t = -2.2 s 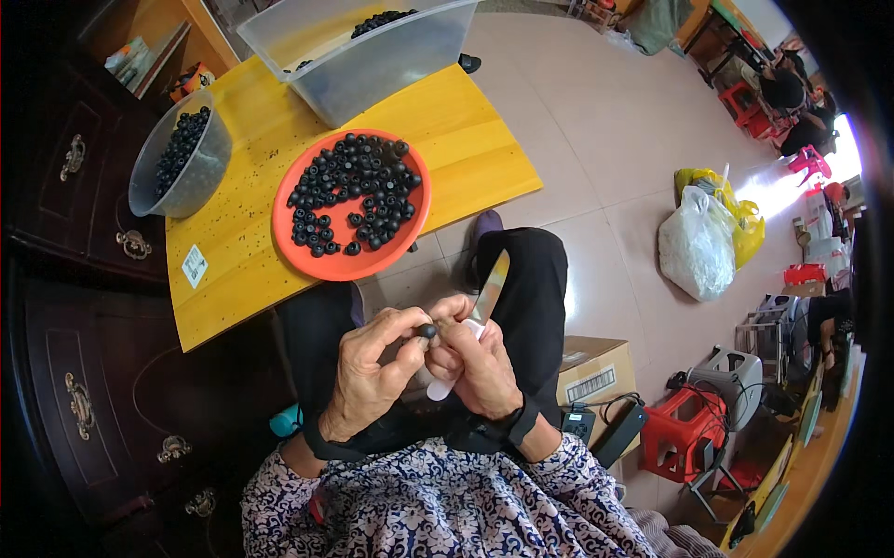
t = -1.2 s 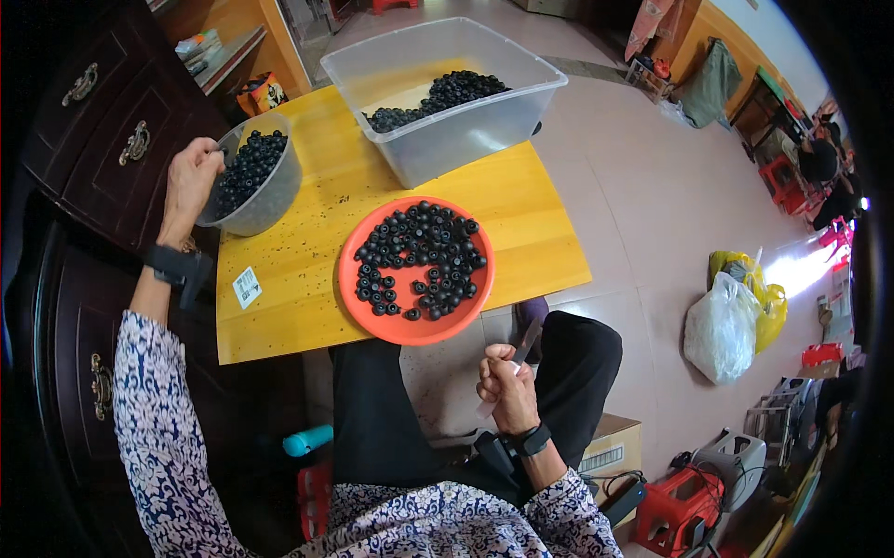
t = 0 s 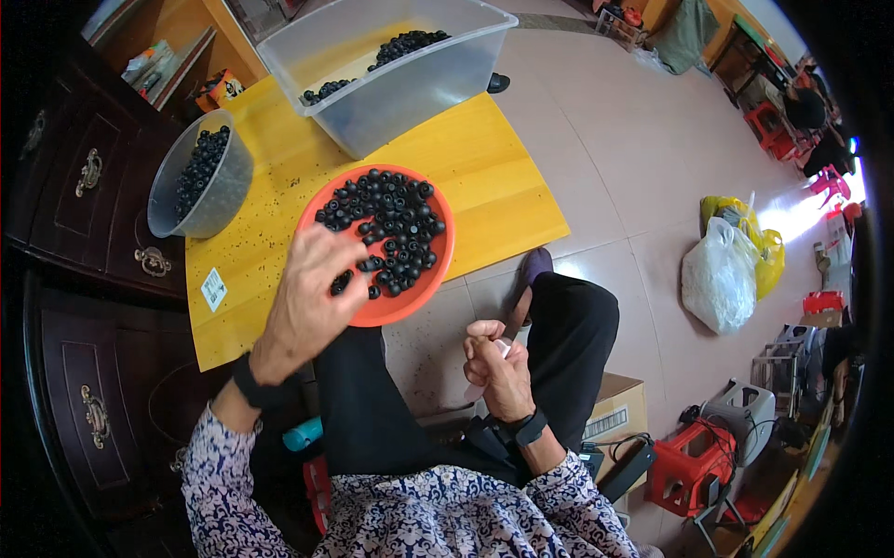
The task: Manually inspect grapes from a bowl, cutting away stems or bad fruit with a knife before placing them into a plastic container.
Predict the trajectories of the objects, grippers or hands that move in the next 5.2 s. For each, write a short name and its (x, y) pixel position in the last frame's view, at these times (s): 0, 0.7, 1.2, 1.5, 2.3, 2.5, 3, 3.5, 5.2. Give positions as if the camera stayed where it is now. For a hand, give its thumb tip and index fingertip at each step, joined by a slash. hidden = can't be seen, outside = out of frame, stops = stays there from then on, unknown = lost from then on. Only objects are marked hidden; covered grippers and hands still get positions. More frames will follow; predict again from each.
small knife with pale pink handle: (501, 347) (480, 368) (484, 372) (493, 373) (494, 369) (499, 369) (502, 365) (509, 377) (479, 391)
small black grape: (342, 280) (426, 369) (432, 374) (434, 370) (444, 369) (447, 367) (454, 365) (454, 369) (466, 375)
left hand: (359, 279)/(363, 256) (428, 383)/(426, 362) (433, 382)/(433, 362) (433, 379)/(437, 360) (438, 377)/(446, 358) (444, 373)/(450, 356) (450, 374)/(456, 354) (453, 377)/(461, 361) (462, 391)/(469, 368)
right hand: (476, 338)/(471, 331) (441, 364)/(437, 365) (445, 369)/(442, 369) (454, 368)/(448, 364) (454, 366)/(454, 364) (458, 365)/(458, 364) (467, 358)/(465, 364) (481, 372)/(472, 369) (478, 387)/(484, 376)

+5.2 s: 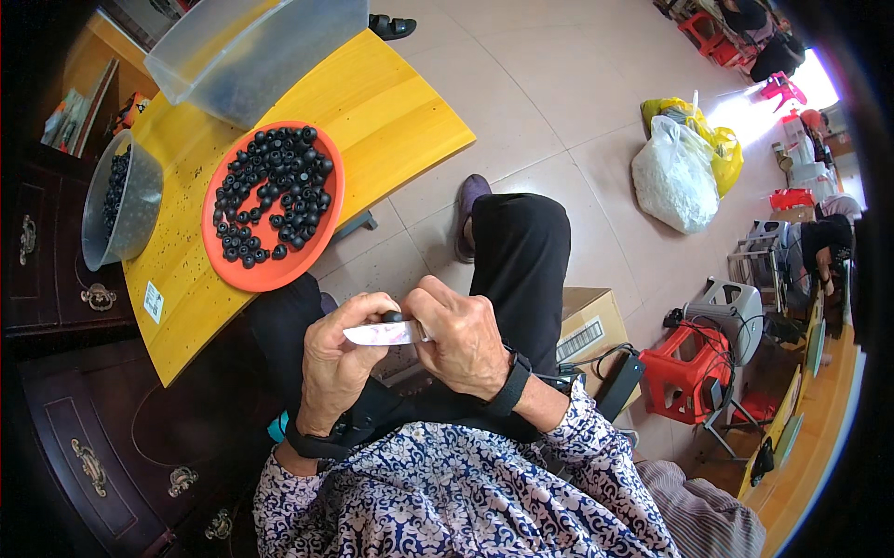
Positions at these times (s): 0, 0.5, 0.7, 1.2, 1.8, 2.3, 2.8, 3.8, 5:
small knife with pale pink handle: (416, 332) (420, 328) (475, 255) (444, 308) (446, 315) (435, 308) (421, 296) (376, 313) (390, 300)
small black grape: (393, 317) (395, 315) (397, 322) (389, 313) (390, 317) (355, 325) hidden hidden hidden
left hand: (393, 335)/(395, 308) (394, 335)/(394, 309) (395, 335)/(400, 312) (386, 325)/(387, 298) (388, 327)/(387, 305) (339, 334)/(341, 316) (102, 196)/(103, 191) (312, 331)/(308, 302) (340, 324)/(337, 305)
right hand: (416, 328)/(417, 314) (427, 311)/(421, 299) (449, 259)/(438, 265) (397, 310)/(400, 321) (406, 304)/(406, 311) (400, 302)/(397, 320) (394, 288)/(393, 304) (336, 325)/(338, 315) (348, 305)/(352, 317)

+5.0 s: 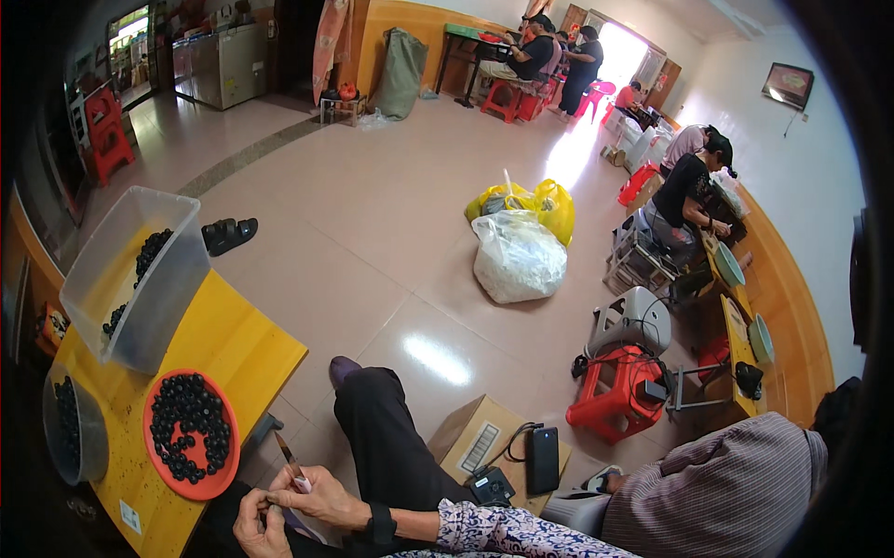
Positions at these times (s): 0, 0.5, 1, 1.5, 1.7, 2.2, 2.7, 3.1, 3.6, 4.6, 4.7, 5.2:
small knife with pale pink handle: (300, 480) (323, 474) (322, 480) (323, 479) (330, 491) (321, 504) (320, 506) (317, 506) (329, 489) (320, 484) (320, 484) (323, 492)
small black grape: (265, 505) (285, 493) (285, 496) (285, 497) (277, 498) (290, 502) (292, 503) (291, 505) (291, 508) (288, 503) (287, 502) (241, 514)
left hand: (273, 506)/(266, 494) (284, 501)/(278, 488) (290, 502)/(280, 488) (287, 502)/(279, 488) (279, 502)/(277, 491) (296, 512)/(289, 495) (299, 512)/(290, 495) (305, 519)/(302, 504) (292, 515)/(292, 499) (291, 510)/(290, 494) (289, 509)/(287, 493) (240, 521)/(234, 508)
right hand: (272, 492)/(280, 499) (292, 486)/(287, 488) (292, 490)/(291, 494) (295, 488)/(292, 494) (305, 496)/(297, 492) (317, 502)/(310, 496) (319, 503)/(310, 495) (323, 487)/(320, 482) (308, 499)/(300, 501) (293, 495)/(299, 501) (292, 494)/(298, 500) (302, 498)/(308, 506)

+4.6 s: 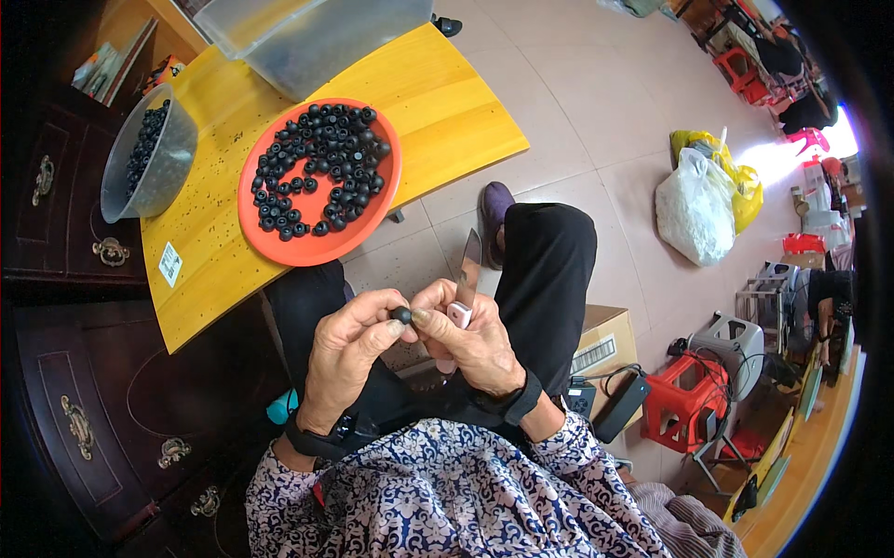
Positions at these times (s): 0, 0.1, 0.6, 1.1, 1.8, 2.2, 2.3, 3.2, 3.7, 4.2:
small knife with pale pink handle: (460, 311) (460, 311) (447, 320) (450, 311) (450, 316) (452, 329) (449, 330) (451, 319) (468, 310) (468, 307)
small black grape: (401, 315) (401, 313) (331, 307) hidden hidden hidden hidden hidden hidden hidden
small black grape: hidden hidden hidden hidden (314, 193) (384, 310) (394, 320) (397, 322) (405, 313) (406, 313)
left hand: (399, 325)/(407, 304) (397, 323)/(406, 302) (324, 316)/(325, 296) (143, 149)/(145, 134) (313, 202)/(317, 183) (372, 299)/(387, 296) (379, 309)/(395, 304) (396, 331)/(398, 305) (402, 327)/(402, 301) (407, 322)/(406, 297)
right hand: (418, 309)/(416, 319) (417, 307)/(415, 317) (416, 316)/(414, 327) (419, 306)/(414, 318) (422, 308)/(415, 320) (400, 329)/(404, 311) (397, 331)/(403, 311) (407, 315)/(409, 313) (427, 303)/(418, 310) (422, 304)/(420, 305)

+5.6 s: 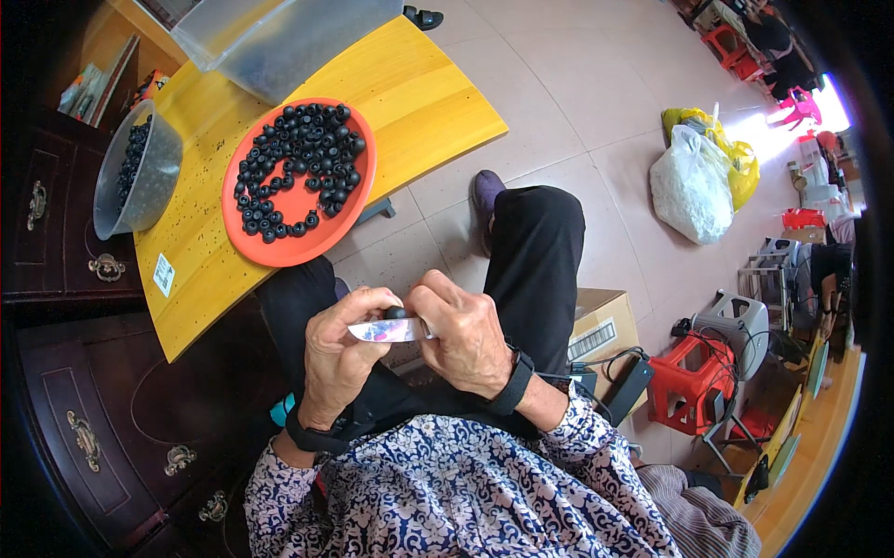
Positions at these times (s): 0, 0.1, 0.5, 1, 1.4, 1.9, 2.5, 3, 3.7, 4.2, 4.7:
small knife with pale pink handle: (424, 327) (422, 329) (422, 327) (422, 326) (420, 328) (467, 298) (440, 311) (450, 302) (458, 285) stops
small black grape: (395, 312) (395, 312) (394, 311) (396, 311) (396, 312) (387, 310) (386, 309) (389, 309) (172, 195) hidden hidden
left hand: (387, 333)/(393, 306) (391, 332)/(394, 305) (392, 331)/(395, 304) (394, 329)/(395, 303) (390, 332)/(393, 306) (383, 321)/(391, 298) (385, 319)/(385, 295) (384, 321)/(392, 294) (148, 228)/(160, 207) (263, 203)/(269, 184) (299, 215)/(305, 201)

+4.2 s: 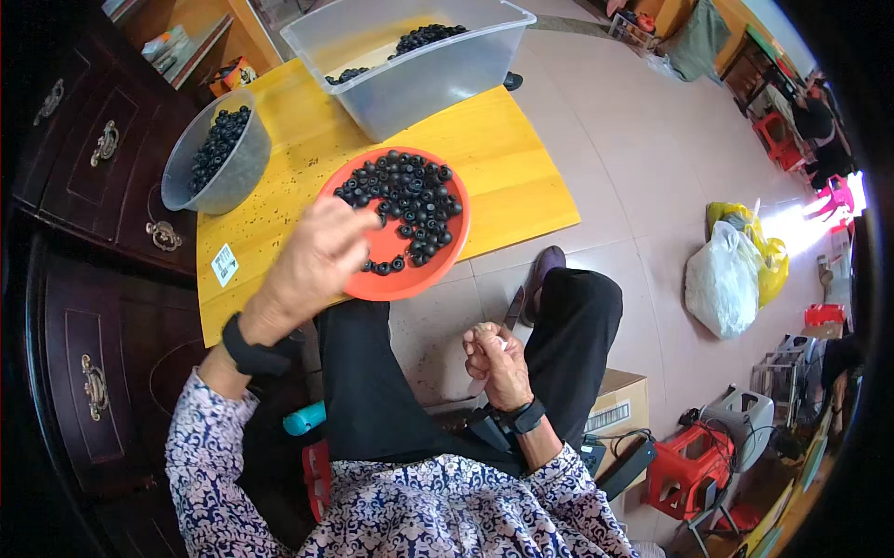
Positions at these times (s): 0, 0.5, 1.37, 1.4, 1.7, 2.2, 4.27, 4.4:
small knife with pale pink handle: (500, 342) (503, 346) (495, 370) (495, 370) (497, 367) (496, 365) (467, 376) (467, 376)
small black grape: hidden (385, 244) (443, 363) (443, 364) (445, 360) stops
left hand: (353, 236)/(363, 220) (385, 256)/(393, 244) (437, 371)/(441, 351) (438, 372)/(441, 351) (443, 373)/(444, 350) (442, 371)/(441, 350) (447, 370)/(450, 347) (448, 372)/(450, 348)
right hand: (481, 328)/(474, 336) (483, 331)/(473, 342) (459, 361)/(450, 360) (460, 361)/(449, 361) (463, 357)/(451, 358) (457, 358)/(450, 355) (466, 372)/(472, 363) (466, 372)/(472, 363)

